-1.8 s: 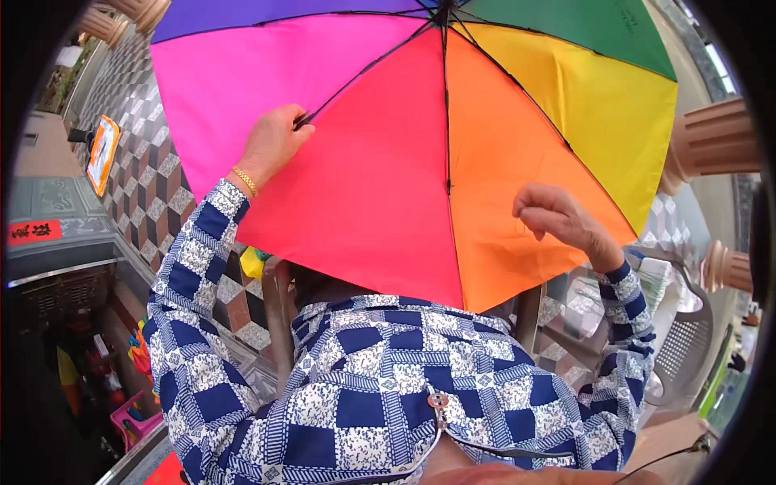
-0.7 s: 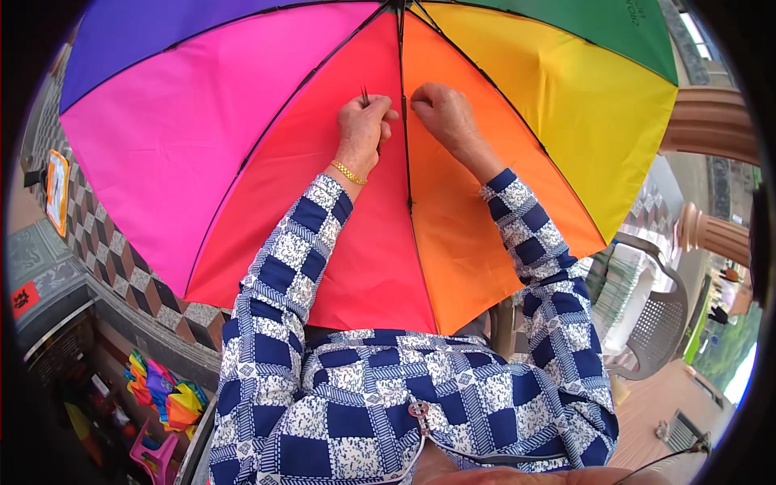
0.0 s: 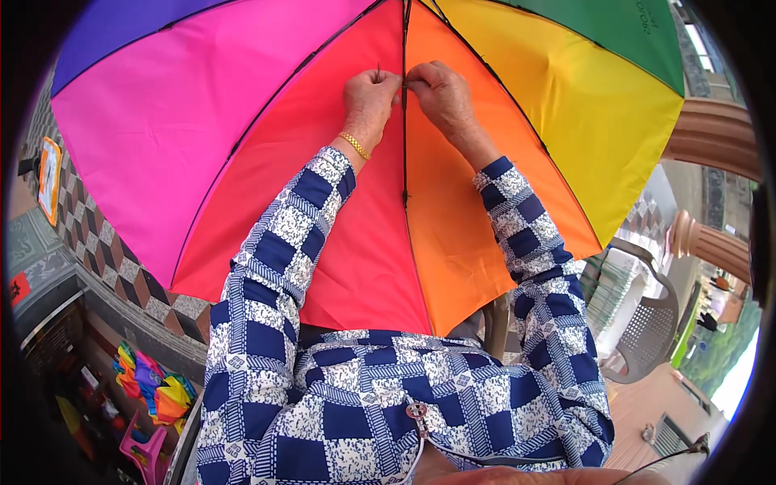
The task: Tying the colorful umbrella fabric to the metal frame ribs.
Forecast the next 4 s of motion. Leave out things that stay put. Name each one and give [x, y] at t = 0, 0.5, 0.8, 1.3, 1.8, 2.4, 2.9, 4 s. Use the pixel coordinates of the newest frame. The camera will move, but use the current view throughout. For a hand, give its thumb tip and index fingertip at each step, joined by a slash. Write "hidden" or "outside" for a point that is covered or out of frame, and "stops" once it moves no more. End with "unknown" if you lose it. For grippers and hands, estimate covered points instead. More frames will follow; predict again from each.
black thread snips: [377, 75] [353, 85] [361, 87] [374, 85] [362, 87] [367, 90] [365, 89] [354, 86]
sewing needle with thread: [404, 84] [409, 89] [414, 92] [407, 80] [534, 60] [420, 83] [415, 89] [418, 95]
left hand: [400, 78]/[396, 87] [373, 75]/[372, 85] [379, 78]/[380, 89] [393, 75]/[392, 83] [383, 80]/[381, 87] [388, 85]/[386, 91] [387, 84]/[385, 90] [377, 77]/[376, 84]
right hand: [411, 83]/[412, 80] [419, 83]/[421, 77] [422, 86]/[425, 79] [413, 82]/[415, 77] [552, 65]/[548, 63] [428, 84]/[429, 82] [426, 91]/[423, 91] [422, 96]/[423, 90]

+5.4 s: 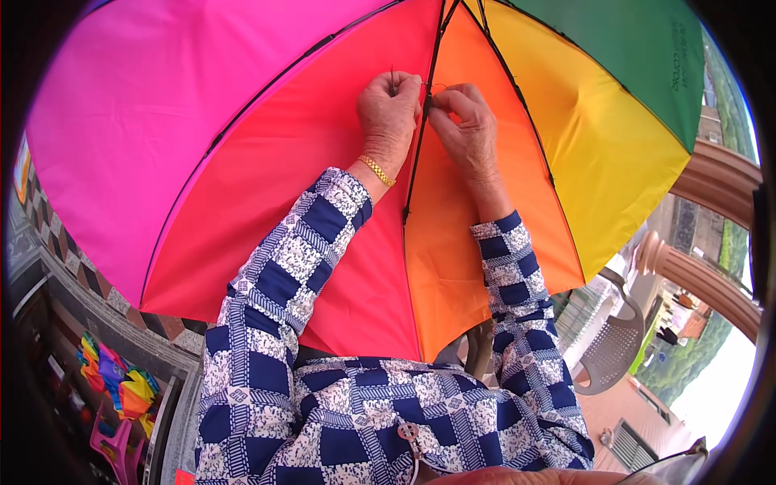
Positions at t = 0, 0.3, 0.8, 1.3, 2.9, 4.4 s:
rainbow umbrella: [424, 109] [425, 113] [422, 109] [422, 114] [419, 127] [425, 117]
black thread snips: [392, 85] [398, 80] [395, 82] [397, 80] [419, 95] [404, 82]
sewing needle with thread: [428, 103] [434, 112] [432, 103] [428, 86] [553, 110] [530, 100]
left hand: [417, 76]/[415, 85] [422, 79]/[418, 89] [419, 81]/[418, 96] [420, 79]/[418, 92] [418, 100]/[417, 83] [425, 68]/[423, 72]
right hand: [435, 111]/[438, 106] [446, 117]/[446, 110] [444, 106]/[440, 105] [438, 90]/[441, 85] [562, 119]/[554, 116] [530, 106]/[533, 106]

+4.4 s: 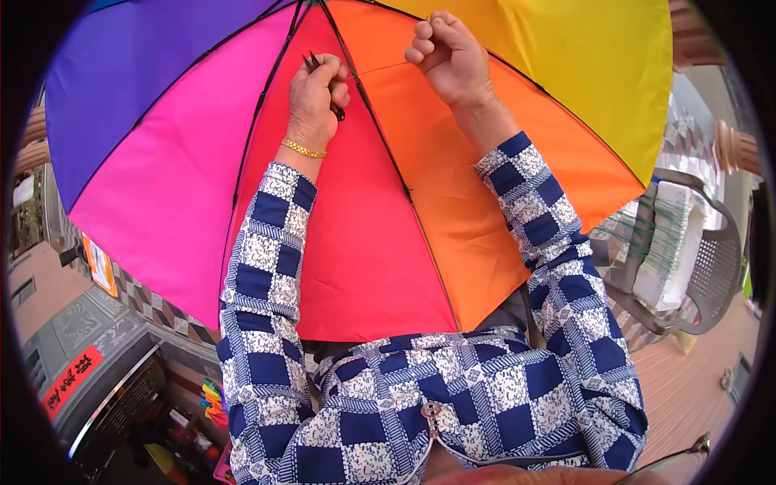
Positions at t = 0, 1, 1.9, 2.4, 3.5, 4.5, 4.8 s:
rainbow umbrella: [361, 97] [353, 113] [367, 105] [356, 111] [368, 115] [377, 114] [443, 157]
black thread snips: [323, 82] [341, 70] [324, 62] [324, 67] [348, 83] [310, 46] hidden
sewing needle with thread: [427, 21] hidden [358, 68] [405, 38] [475, 33] [475, 238] [528, 260]
left hand: [331, 61]/[331, 65] [345, 81]/[339, 72] [358, 61]/[356, 64] [344, 64]/[340, 66] [354, 90]/[340, 86] [325, 48]/[318, 52] outside
right hand: [434, 25]/[433, 23] outside [366, 74]/[361, 72] [414, 33]/[412, 30] [527, 46]/[522, 44] [489, 249]/[481, 234] [522, 309]/[521, 300]

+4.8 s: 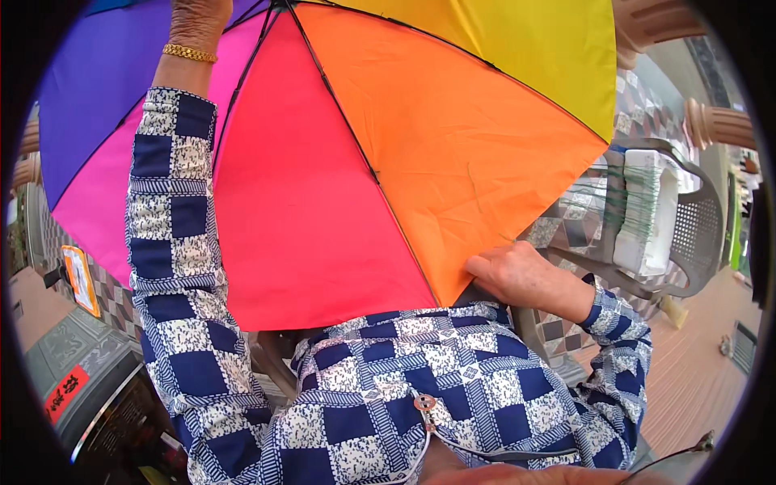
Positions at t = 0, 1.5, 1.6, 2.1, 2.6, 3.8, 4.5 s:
rainbow umbrella: [330, 87] [266, 91] [268, 94] [282, 110] [281, 106] [273, 112] [275, 120]
sewing needle with thread: [483, 224] hidden hidden [300, 111] [285, 115] [282, 123] [274, 115]
right hand: [481, 282]/[479, 271] [518, 31]/[516, 26] [521, 26]/[519, 19] [313, 102]/[303, 100] [294, 118]/[294, 114] [292, 121]/[293, 120] [283, 113]/[280, 112]

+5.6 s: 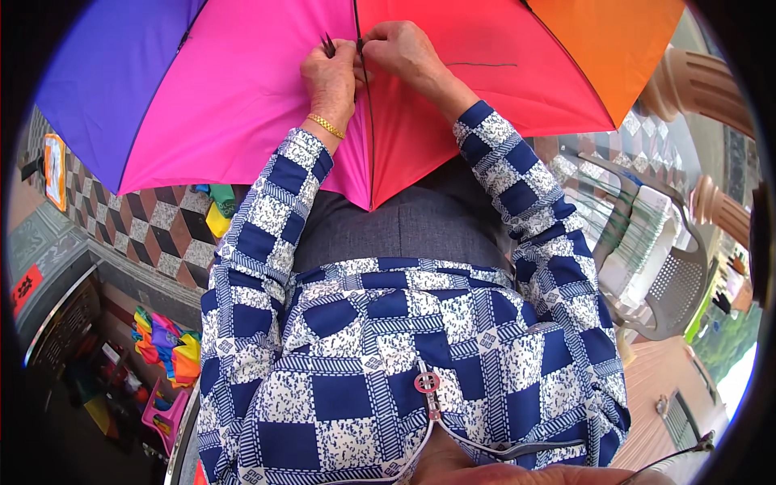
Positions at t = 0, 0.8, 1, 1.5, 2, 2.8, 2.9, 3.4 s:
rainbow umbrella: [364, 55] [361, 34] [365, 29] [370, 29] [370, 30] [372, 33] stops
sewing needle with thread: [360, 47] [360, 61] [364, 61] [371, 60] [370, 63] [372, 64] [369, 65] [377, 42]
right hand: [368, 49]/[368, 44] [368, 61]/[374, 63] [373, 59]/[377, 61] [380, 61]/[382, 61] [379, 62]/[382, 62] [380, 63]/[379, 63] [379, 63]/[380, 62] [386, 45]/[387, 43]

